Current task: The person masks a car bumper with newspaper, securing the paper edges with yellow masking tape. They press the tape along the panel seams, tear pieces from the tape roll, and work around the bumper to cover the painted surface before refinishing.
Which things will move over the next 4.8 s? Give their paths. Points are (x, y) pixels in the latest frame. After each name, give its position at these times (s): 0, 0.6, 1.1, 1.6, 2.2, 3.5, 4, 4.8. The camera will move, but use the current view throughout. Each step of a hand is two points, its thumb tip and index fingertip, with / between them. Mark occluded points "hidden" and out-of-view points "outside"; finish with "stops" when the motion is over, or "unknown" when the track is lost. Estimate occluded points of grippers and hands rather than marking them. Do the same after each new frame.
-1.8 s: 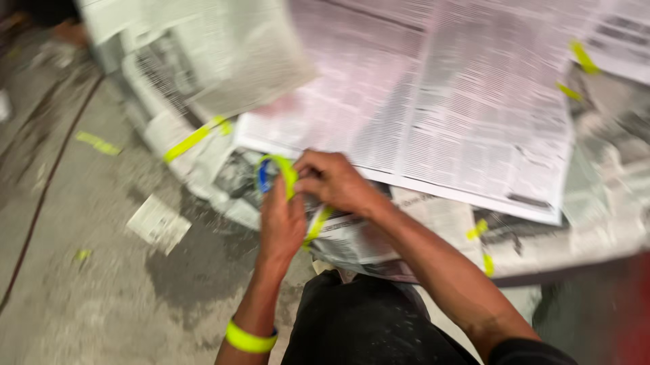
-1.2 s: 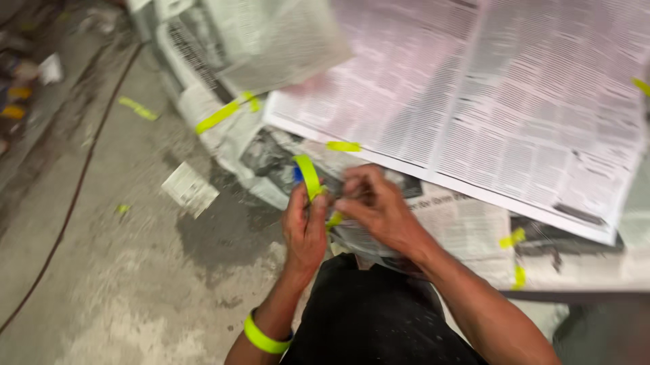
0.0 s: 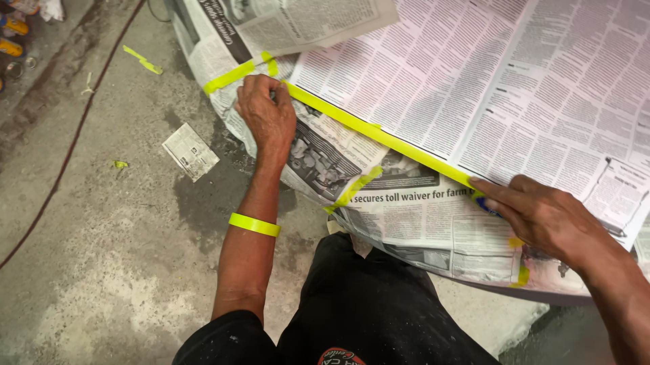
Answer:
yellow masking tape roll: (485, 198) (480, 184) (478, 184) (636, 269) hidden hidden hidden hidden
left hand: (283, 87)/(278, 91) (278, 88)/(257, 77) (382, 176)/(381, 139) (371, 180)/(367, 142) (374, 179)/(368, 142) (553, 292)/(577, 248) (561, 290)/(583, 243) (575, 297)/(603, 252)
right hand: (487, 209)/(473, 182) (484, 196)/(455, 172) (483, 195)/(454, 169) (613, 270)/(614, 229) (597, 262)/(644, 271) (596, 252)/(618, 259) (595, 255)/(601, 259) (639, 277)/(640, 269)

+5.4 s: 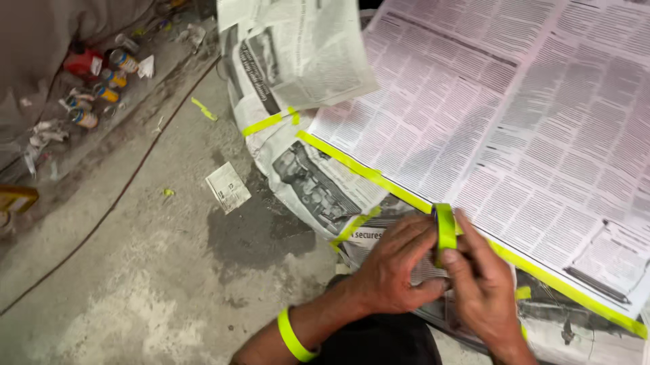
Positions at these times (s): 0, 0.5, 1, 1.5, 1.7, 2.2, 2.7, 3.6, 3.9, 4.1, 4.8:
yellow masking tape roll: (444, 231) (375, 224) (297, 159) (311, 175) (285, 159) (315, 140) (311, 148) (305, 147) (306, 144) (315, 170) (328, 180)
left hand: (437, 278)/(439, 233) (367, 261)/(372, 235) (316, 183)/(312, 163) (325, 202)/(323, 190) (307, 183)/(302, 168) (325, 165)/(326, 145) (324, 173)/(326, 152) (319, 169)/(324, 150) (316, 171)/(316, 147) (318, 203)/(325, 186) (328, 209)/(337, 188)
right hand: (449, 257)/(456, 222) (407, 243)/(410, 243) (389, 225)/(394, 206) (342, 196)/(347, 195) (392, 154)/(396, 158) (345, 167)/(348, 142) (349, 168)/(359, 151) (433, 259)/(494, 247) (402, 240)/(440, 220) (322, 205)/(334, 185) (320, 207)/(332, 207)

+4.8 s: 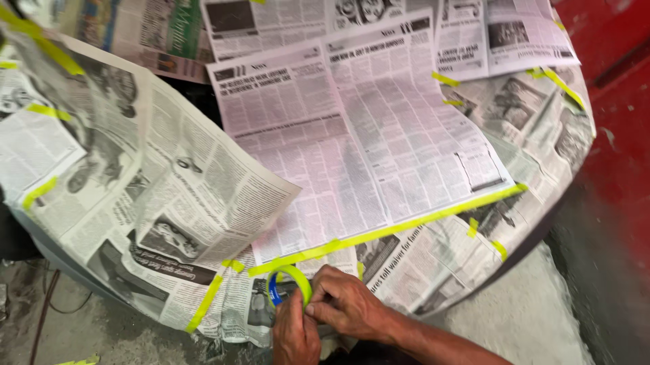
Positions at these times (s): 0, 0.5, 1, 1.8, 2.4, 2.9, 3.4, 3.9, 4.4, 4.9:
yellow masking tape roll: (289, 287) (283, 289) (275, 293) (290, 290) (273, 267) (197, 273) (203, 262) (223, 258) (234, 256) (228, 261)
newspaper sheet with car photos: (183, 172) (183, 172) (183, 172) (183, 172) (183, 172) (183, 172) (190, 172) (189, 177) (191, 182) (189, 189)
short yellow tape piece: hidden hidden hidden hidden hidden (287, 179) (288, 161) (283, 162) (279, 163) (274, 162)
left hand: (307, 310)/(298, 287) (308, 305)/(297, 279) (301, 312)/(289, 287) (311, 314)/(304, 296) (298, 280)/(294, 274) (251, 269)/(223, 266) (257, 253)/(217, 247) (266, 259)/(236, 247) (272, 261)/(245, 246) (261, 264)/(242, 250)
right hand: (309, 311)/(318, 300) (308, 304)/(298, 285) (297, 308)/(300, 296) (317, 284)/(311, 264) (311, 278)/(310, 270) (310, 179)/(301, 174) (299, 160)/(308, 161) (289, 160)/(296, 154) (291, 164)/(296, 159) (285, 161)/(290, 155)

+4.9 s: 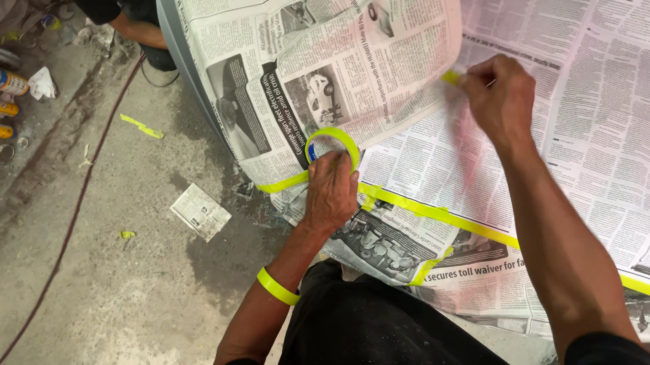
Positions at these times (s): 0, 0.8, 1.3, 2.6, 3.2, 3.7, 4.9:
yellow masking tape roll: (332, 151) (352, 221) (339, 226) (321, 213) (361, 200) (433, 120) (467, 117)
left hand: (359, 176)/(351, 151) (376, 249)/(372, 223) (356, 251)/(353, 223) (324, 234)/(324, 200) (333, 208)/(328, 206) (284, 175)/(279, 183) (398, 179)/(379, 143)
right hand: (458, 82)/(468, 78) (378, 243)/(382, 236) (367, 243)/(363, 219) (349, 260)/(352, 227) (365, 231)/(372, 217) (425, 131)/(436, 116) (414, 128)/(418, 126)

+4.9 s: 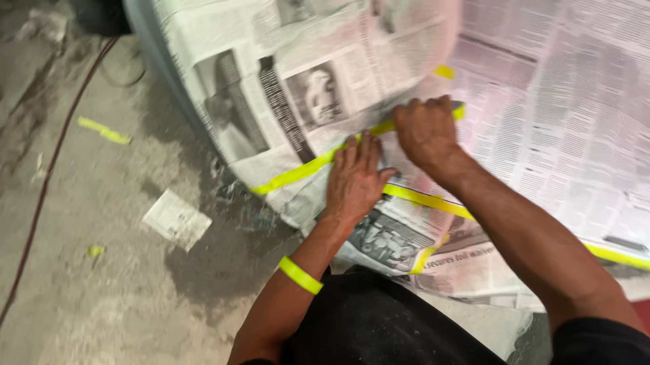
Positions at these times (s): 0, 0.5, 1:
yellow masking tape roll: (453, 111) (517, 175) (596, 255)
left hand: (392, 173)/(372, 139) (383, 173)/(365, 138) (379, 148)/(360, 126)
right hand: (404, 123)/(407, 121) (524, 73)/(529, 81) (608, 259)/(609, 238)

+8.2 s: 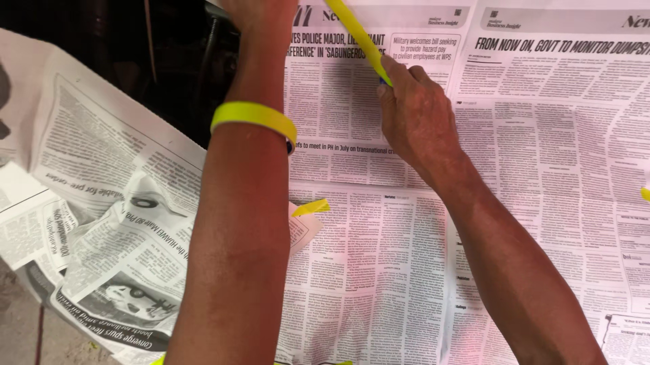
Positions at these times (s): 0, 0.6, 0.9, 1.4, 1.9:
pinkish newspaper spread: (447, 193) (452, 190) (455, 189) stops

